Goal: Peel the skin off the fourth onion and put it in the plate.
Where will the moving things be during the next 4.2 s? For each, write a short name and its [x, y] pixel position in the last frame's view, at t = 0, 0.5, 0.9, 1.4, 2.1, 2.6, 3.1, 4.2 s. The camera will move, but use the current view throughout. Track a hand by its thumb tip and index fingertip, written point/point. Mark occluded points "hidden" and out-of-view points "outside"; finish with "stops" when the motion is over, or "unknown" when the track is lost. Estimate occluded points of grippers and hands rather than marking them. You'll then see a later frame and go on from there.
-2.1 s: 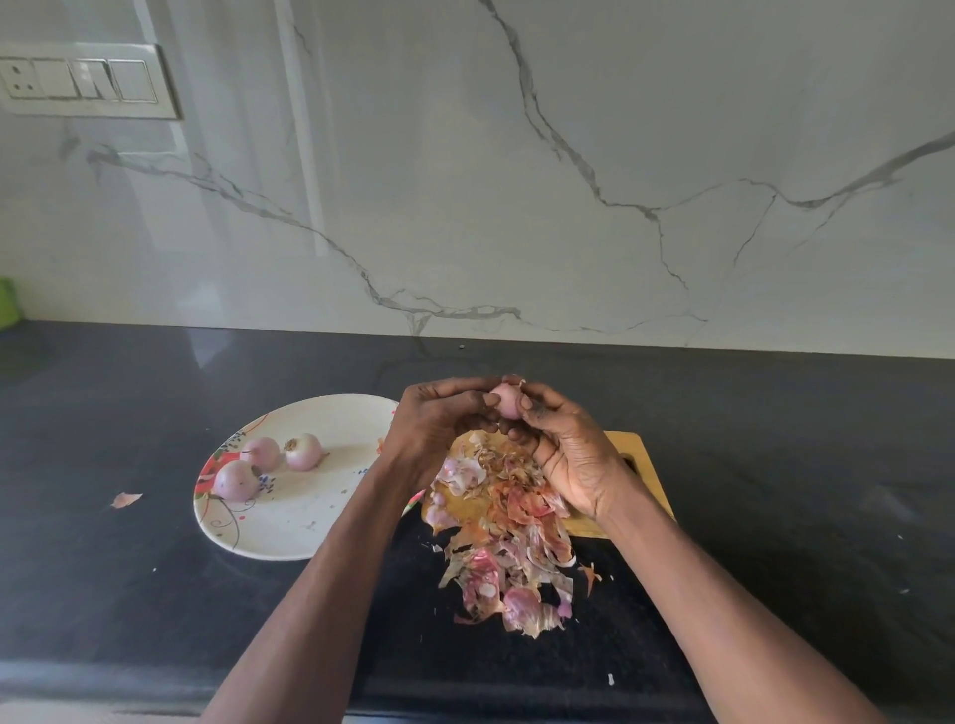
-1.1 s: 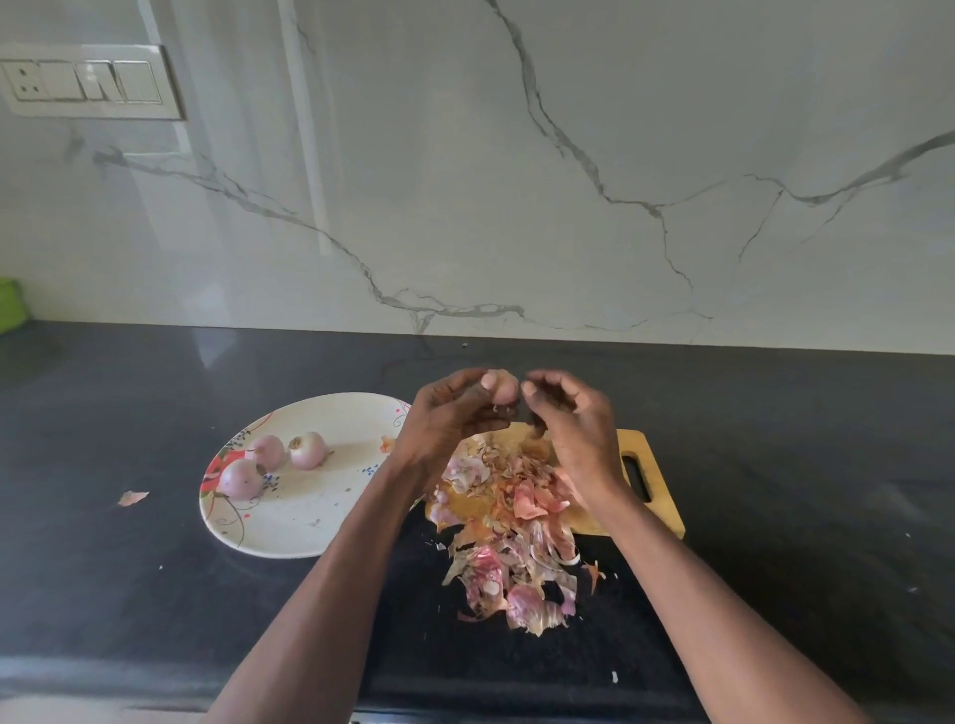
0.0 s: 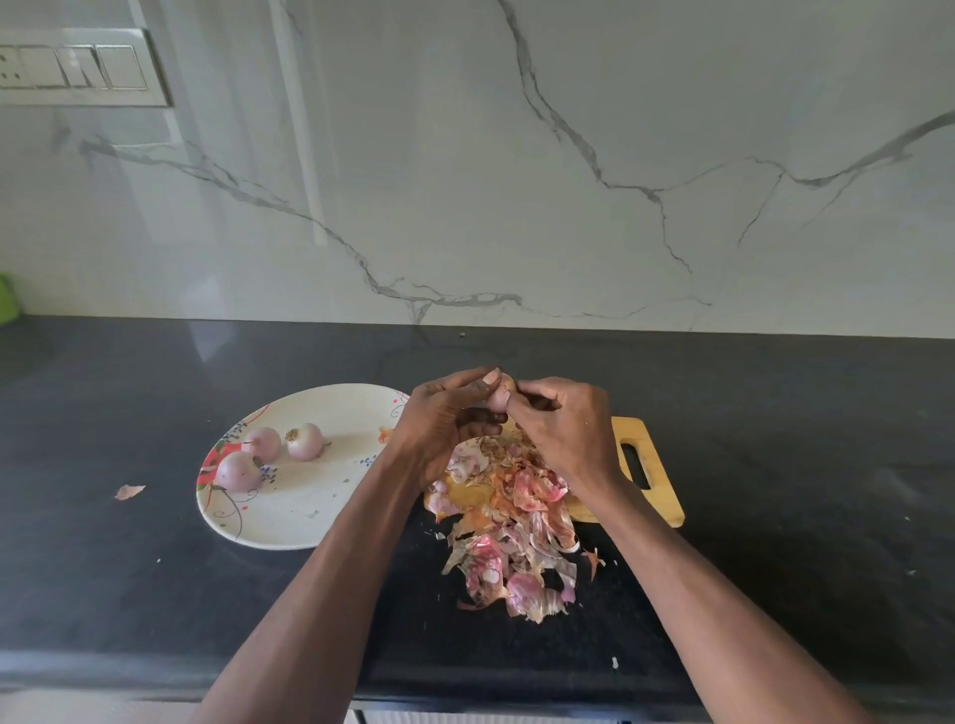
left hand: [498, 381]/[507, 378] [500, 388]/[506, 382] [498, 391]/[506, 387] [484, 391]/[496, 381] [484, 390]/[500, 383] [486, 388]/[487, 393] [485, 388]/[488, 395] [477, 386]/[488, 388]
right hand: [501, 391]/[502, 388] [508, 406]/[510, 412] [517, 406]/[520, 419] [507, 394]/[508, 388] [538, 394]/[530, 385] [501, 390]/[504, 392] [502, 391]/[506, 407] [517, 398]/[511, 396]

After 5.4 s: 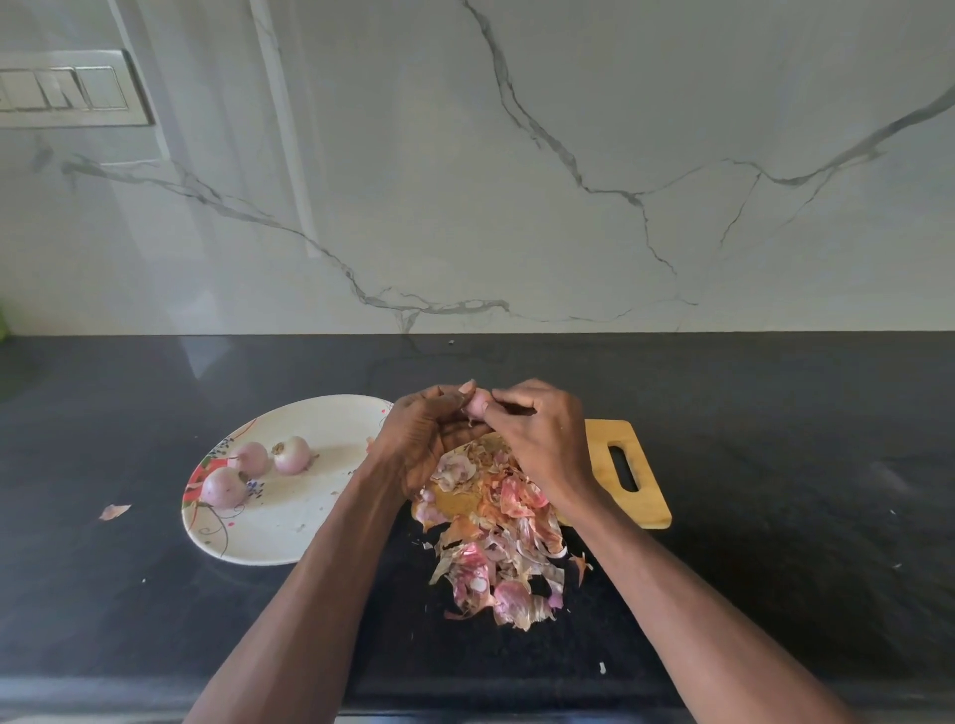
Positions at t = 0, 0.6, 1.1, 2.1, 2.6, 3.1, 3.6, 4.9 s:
right hand: [476, 398]/[488, 394] [489, 407]/[492, 404] [493, 405]/[494, 412] [514, 399]/[502, 389] [504, 391]/[500, 380] [482, 422]/[483, 396] [477, 424]/[477, 399] [485, 398]/[494, 375]

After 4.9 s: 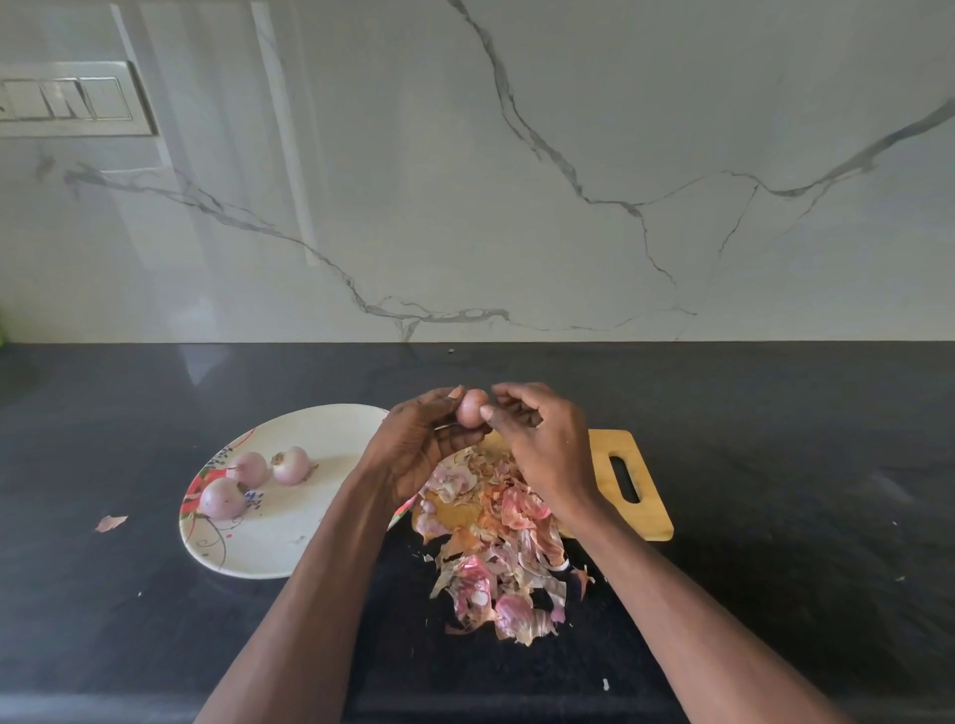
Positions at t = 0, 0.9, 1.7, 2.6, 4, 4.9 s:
small pink onion: [473, 408] [479, 413] [484, 419] [480, 407] [493, 415] [477, 403]
left hand: [462, 395]/[476, 398] [476, 396]/[486, 416] [478, 402]/[491, 422] [468, 405]/[485, 392] [500, 421]/[500, 402] [466, 402]/[482, 392]
right hand: [487, 408]/[496, 385] [479, 405]/[483, 409] [487, 418]/[498, 427] [499, 392]/[498, 400] [518, 405]/[513, 409] [519, 429]/[509, 424]

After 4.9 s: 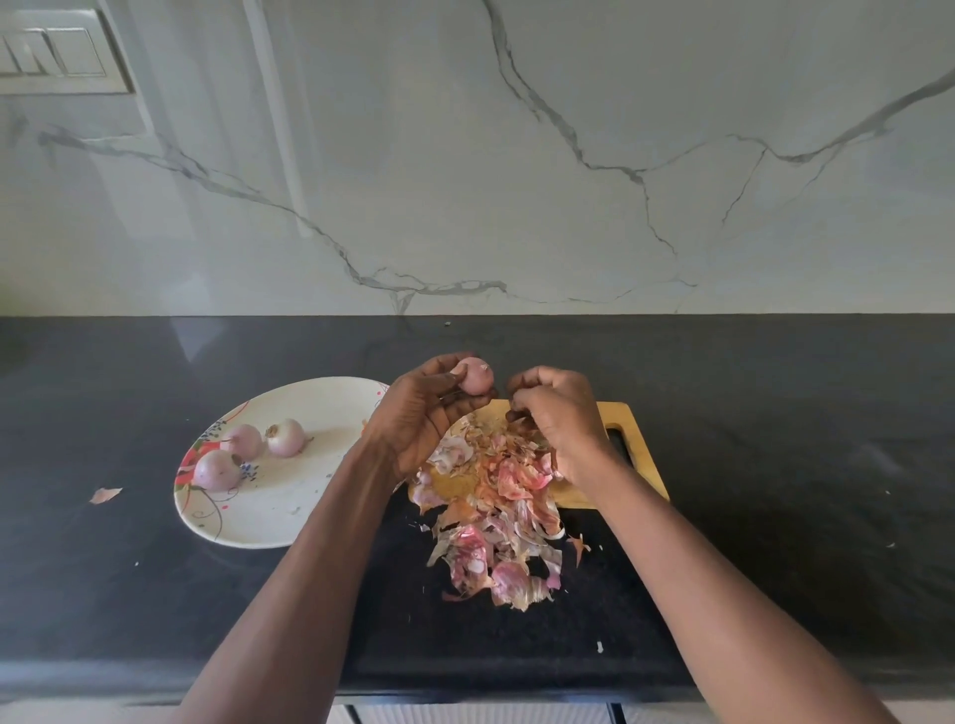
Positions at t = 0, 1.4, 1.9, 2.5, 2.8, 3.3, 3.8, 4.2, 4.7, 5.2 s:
small pink onion: [473, 375] [488, 379] [489, 385] [483, 395] [495, 377] [497, 375] [491, 385] [502, 370] [500, 373] [493, 381]
left hand: [463, 373]/[479, 363] [474, 388]/[480, 377] [470, 386]/[480, 382] [462, 398]/[477, 397] [454, 373]/[466, 377] [480, 390]/[482, 398] [473, 393]/[473, 408] [461, 399]/[465, 410] [481, 384]/[484, 368] [493, 385]/[489, 364]
right hand: [516, 400]/[506, 395] [484, 400]/[489, 360] [482, 400]/[485, 368] [483, 408]/[477, 385] [487, 398]/[497, 358] [492, 395]/[495, 357] [483, 398]/[485, 365] [493, 387]/[503, 355] [491, 388]/[499, 352] [493, 403]/[491, 355]

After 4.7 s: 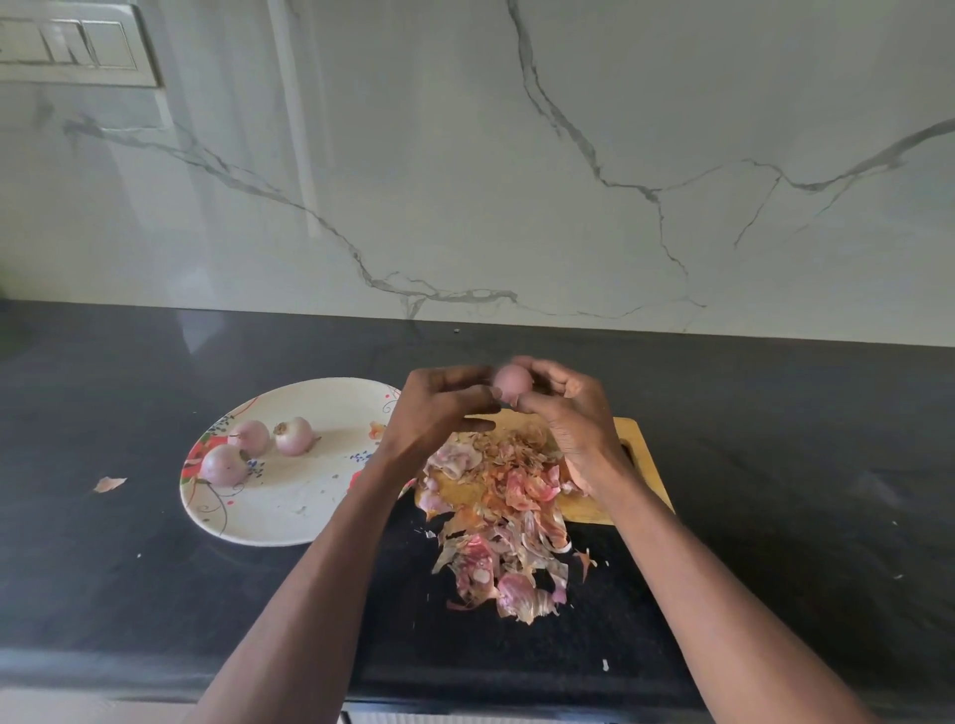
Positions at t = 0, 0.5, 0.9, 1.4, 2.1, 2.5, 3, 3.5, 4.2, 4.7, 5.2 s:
left hand: [493, 392]/[496, 377] [505, 394]/[502, 373] [499, 394]/[498, 373] [487, 393]/[494, 382] [460, 386]/[475, 386] [470, 387]/[472, 370] [498, 392]/[500, 374] [506, 396]/[511, 384] [468, 386]/[473, 377] [494, 391]/[494, 373] [494, 397]/[496, 381]
right hand: [503, 397]/[512, 361] [503, 412]/[503, 364] [494, 404]/[503, 367] [495, 413]/[496, 378] [506, 416]/[505, 369] [504, 407]/[520, 370] [493, 405]/[508, 378] [494, 409]/[495, 380] [494, 409]/[505, 367] stops

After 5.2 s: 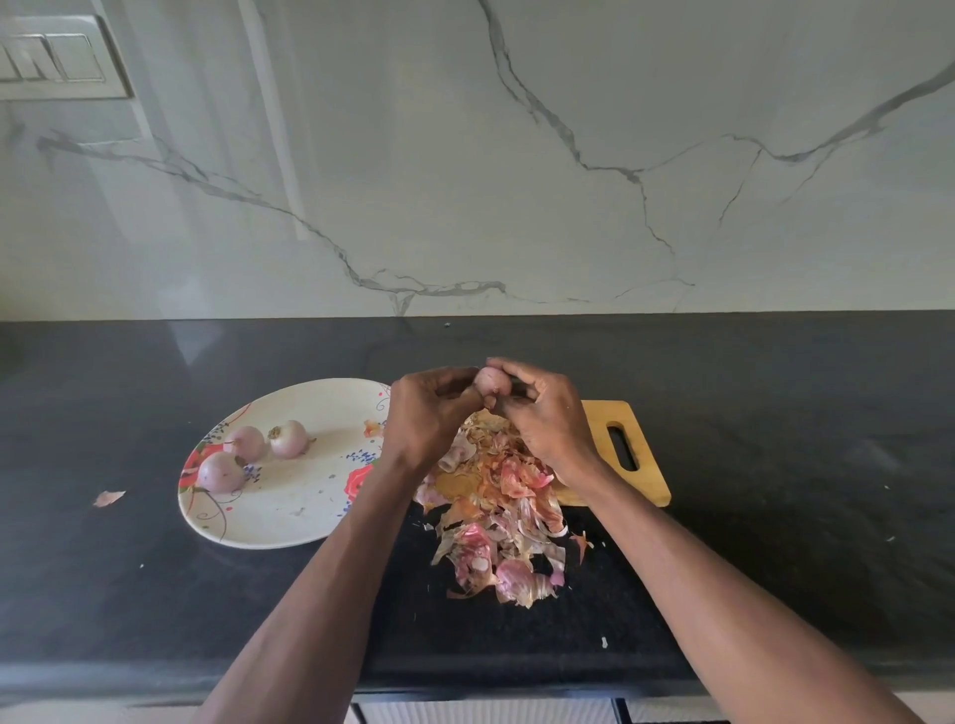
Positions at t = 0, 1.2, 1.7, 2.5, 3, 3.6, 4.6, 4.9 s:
left hand: [484, 388]/[485, 372] [460, 386]/[461, 373] [464, 389]/[473, 366] [487, 385]/[477, 368] [475, 386]/[481, 374] [457, 385]/[465, 375] [478, 378]/[478, 364] [478, 382]/[479, 371]
right hand: [480, 395]/[488, 359] [499, 390]/[492, 370] [517, 380]/[504, 366] [487, 389]/[487, 360] [494, 393]/[489, 365] [498, 383]/[485, 358] [484, 393]/[493, 353] [484, 395]/[489, 360]

